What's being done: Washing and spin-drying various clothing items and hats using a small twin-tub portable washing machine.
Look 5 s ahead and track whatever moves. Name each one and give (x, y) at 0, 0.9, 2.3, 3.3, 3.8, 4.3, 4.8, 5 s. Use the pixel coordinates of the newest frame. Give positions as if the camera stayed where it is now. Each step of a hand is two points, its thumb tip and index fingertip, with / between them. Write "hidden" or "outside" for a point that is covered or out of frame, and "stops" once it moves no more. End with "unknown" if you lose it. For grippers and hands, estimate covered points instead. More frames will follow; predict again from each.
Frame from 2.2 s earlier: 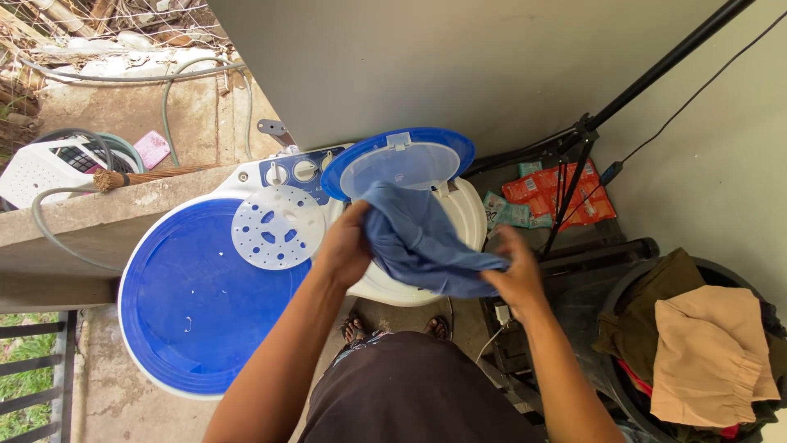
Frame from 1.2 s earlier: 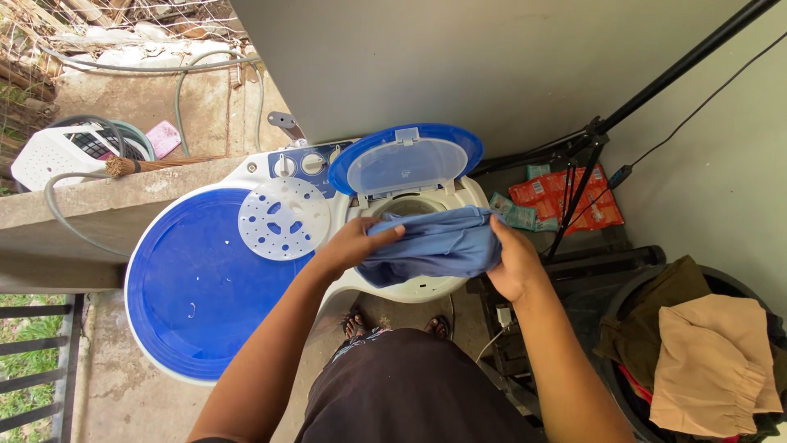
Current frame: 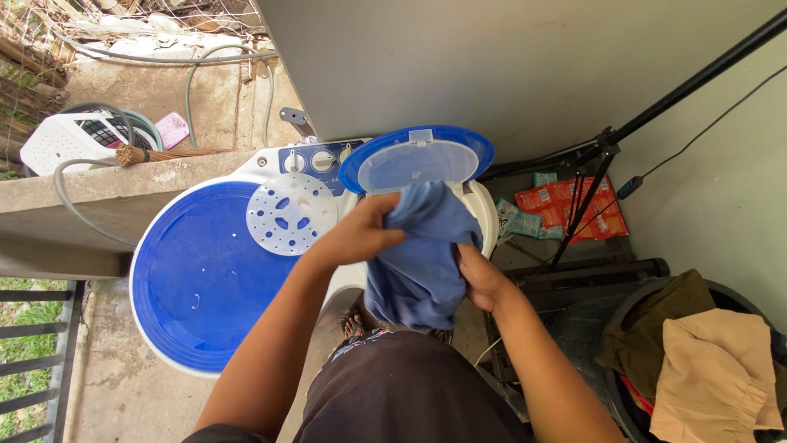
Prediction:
light blue T-shirt: (421, 256) (429, 236) (434, 240) (408, 231) (397, 242) (413, 251) (389, 237) (394, 244)
left hand: (400, 241)/(427, 213) (383, 227)/(395, 232) (415, 233)/(407, 241) (422, 255)/(431, 238) (395, 245)/(394, 216) (419, 291)/(427, 236) (382, 265)/(373, 224) (399, 273)/(396, 229)
right hand: (453, 231)/(424, 240) (481, 230)/(474, 227) (468, 199)/(469, 205) (440, 251)/(425, 243) (436, 244)/(427, 248) (421, 257)/(401, 253) (516, 239)/(511, 246) (459, 255)/(464, 208)

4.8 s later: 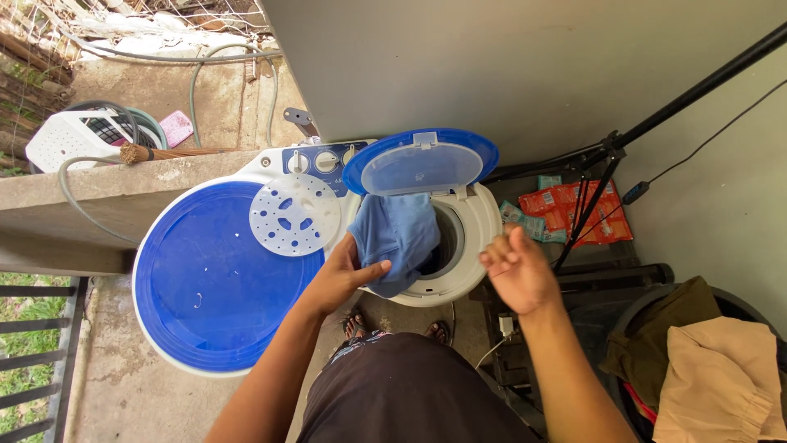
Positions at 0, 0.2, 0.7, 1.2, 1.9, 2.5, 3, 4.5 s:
light blue T-shirt: (396, 237) (401, 245) (430, 228) (422, 238) (427, 245) (423, 255) (422, 258) (538, 267)
left hand: (389, 265)/(380, 224) (406, 275)/(403, 230) (411, 271)/(406, 229) (390, 232)/(397, 229) (365, 211)/(358, 197) (327, 258)/(329, 253) (264, 246)/(342, 246) (562, 335)/(575, 306)
right hand: (525, 242)/(520, 249) (467, 257)/(473, 210) (540, 228)/(543, 223) (475, 238)/(476, 229) (490, 245)/(499, 220) (520, 271)/(514, 258) (579, 246)/(538, 218) (596, 306)/(573, 298)

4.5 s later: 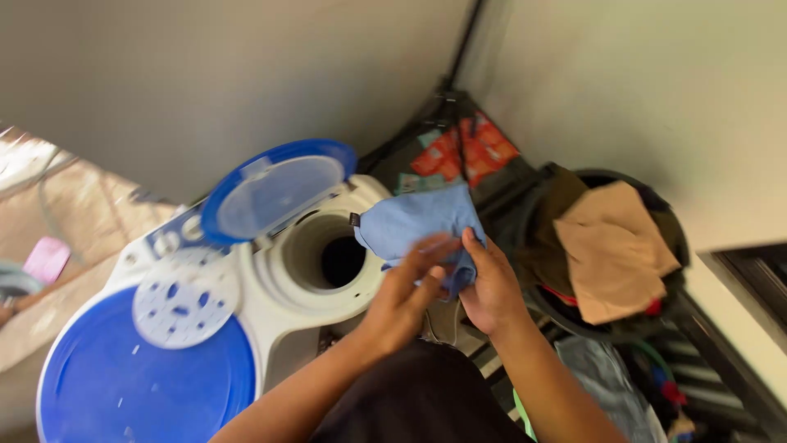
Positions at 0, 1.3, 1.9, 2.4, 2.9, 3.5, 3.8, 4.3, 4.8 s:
light blue T-shirt: (421, 226) (588, 244) stops
dark collared shirt with purple trim: (343, 261) (343, 261) (357, 275) (348, 269) (324, 265) (307, 250) (296, 241) (292, 247) (309, 240)
left hand: (449, 279)/(455, 245) (299, 258)/(301, 254) (278, 276)/(275, 265) (280, 273)/(278, 263) (289, 271)/(290, 263) (294, 274)/(284, 232) (275, 257)/(269, 231) (236, 244)/(224, 231) (219, 247)/(225, 225)
right hand: (474, 235)/(457, 238) (347, 245)/(344, 242) (333, 272)/(332, 272) (335, 260)/(332, 262) (343, 260)/(345, 257) (360, 267)/(362, 223) (335, 248)/(319, 218) (347, 194)/(346, 187) (370, 240)/(397, 224)

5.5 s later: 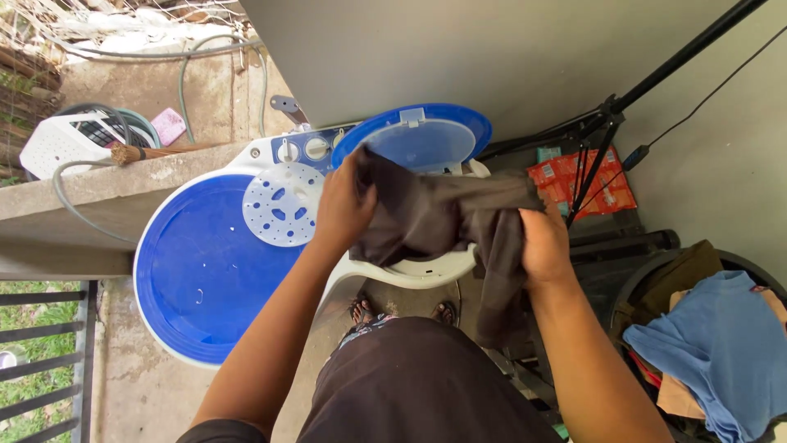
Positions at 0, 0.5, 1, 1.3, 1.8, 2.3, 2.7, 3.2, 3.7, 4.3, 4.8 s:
dark collared shirt with purple trim: (443, 219) (412, 231) (424, 242) (433, 220) (435, 238) (414, 235) (428, 223) (430, 229) (431, 225) (436, 236) (424, 236)
left hand: (368, 186)/(368, 157) (430, 266)/(430, 254) (400, 205)/(417, 204) (407, 189)/(432, 192) (442, 255)/(436, 223) (414, 216)/(417, 219) (420, 218)/(414, 186) (383, 208)/(397, 194) (393, 197)/(403, 190) (394, 218)/(382, 187) (381, 205)/(409, 206)
right hand: (520, 193)/(496, 193) (458, 183)/(434, 165) (467, 268)/(465, 247) (443, 273)/(449, 238) (468, 227)/(459, 231) (425, 260)/(431, 240) (441, 261)/(441, 228) (454, 262)/(471, 216) (471, 266)/(479, 229) (482, 235)/(479, 230) (467, 221)/(487, 196)

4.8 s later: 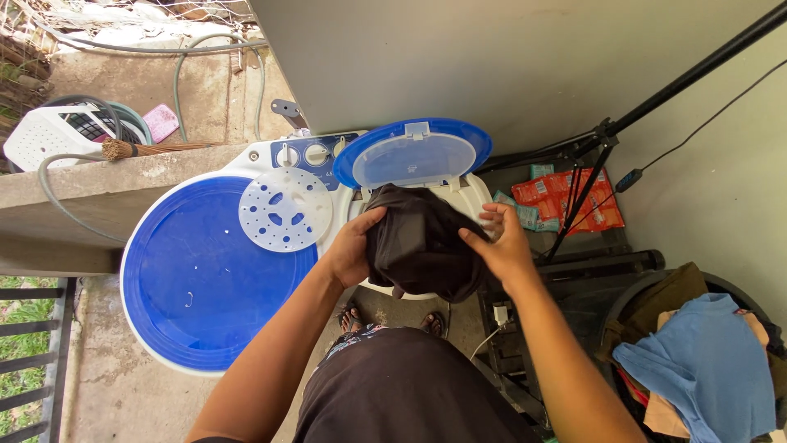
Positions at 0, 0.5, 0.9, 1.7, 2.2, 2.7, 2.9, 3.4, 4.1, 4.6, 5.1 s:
dark collared shirt with purple trim: (422, 244) (417, 237) (417, 225) (425, 224) (416, 222) (420, 249) (445, 247) (436, 235) (415, 256) (430, 240) (423, 245)
left hand: (382, 210)/(409, 213) (409, 207)/(429, 221) (376, 220)/(357, 213) (356, 216)/(352, 214) (385, 195)/(380, 214) (412, 233)/(406, 220) (427, 255)/(424, 250) (418, 257)/(405, 268) (418, 263)/(432, 254) (345, 234)/(352, 226) (401, 241)/(402, 221)
right hand: (464, 231)/(485, 208) (431, 248)/(428, 237) (454, 234)/(447, 198) (482, 210)/(502, 177) (403, 273)/(419, 243) (456, 224)/(443, 224) (472, 211)/(455, 209) (467, 194)/(469, 194) (413, 259)/(402, 247) (528, 234)/(541, 223) (445, 237)/(445, 227)

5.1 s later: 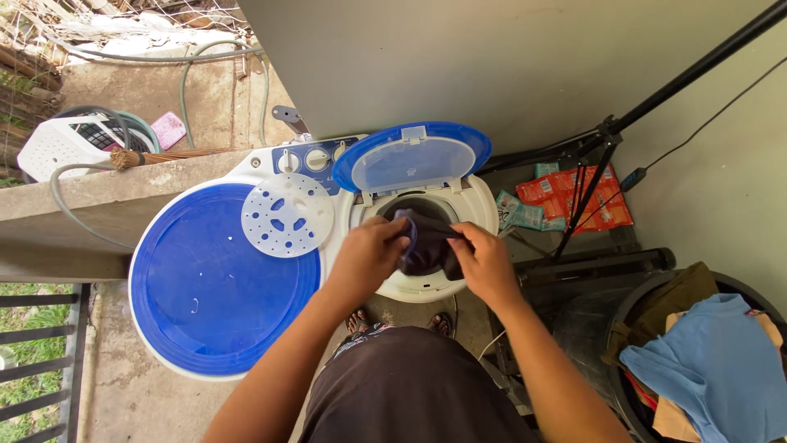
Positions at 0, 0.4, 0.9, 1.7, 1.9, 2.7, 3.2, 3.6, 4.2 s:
dark collared shirt with purple trim: (428, 245) (427, 246) (473, 233) (454, 226) (441, 218) (481, 214) (497, 227) (493, 214) (551, 285)
left hand: (405, 242)/(405, 221) (437, 245)/(451, 205) (415, 256)/(419, 241) (428, 211)/(430, 193) (450, 251)/(462, 215) (420, 204)/(399, 177) (469, 241)/(469, 246) (470, 175)/(489, 174) (492, 282)/(510, 308)
right hand: (450, 237)/(450, 227) (431, 265)/(430, 261) (525, 238)/(497, 222) (488, 208)/(473, 203) (468, 229)/(466, 188) (529, 213)/(481, 195) (587, 177)/(527, 155) (455, 279)/(452, 275) (618, 294)/(578, 285)

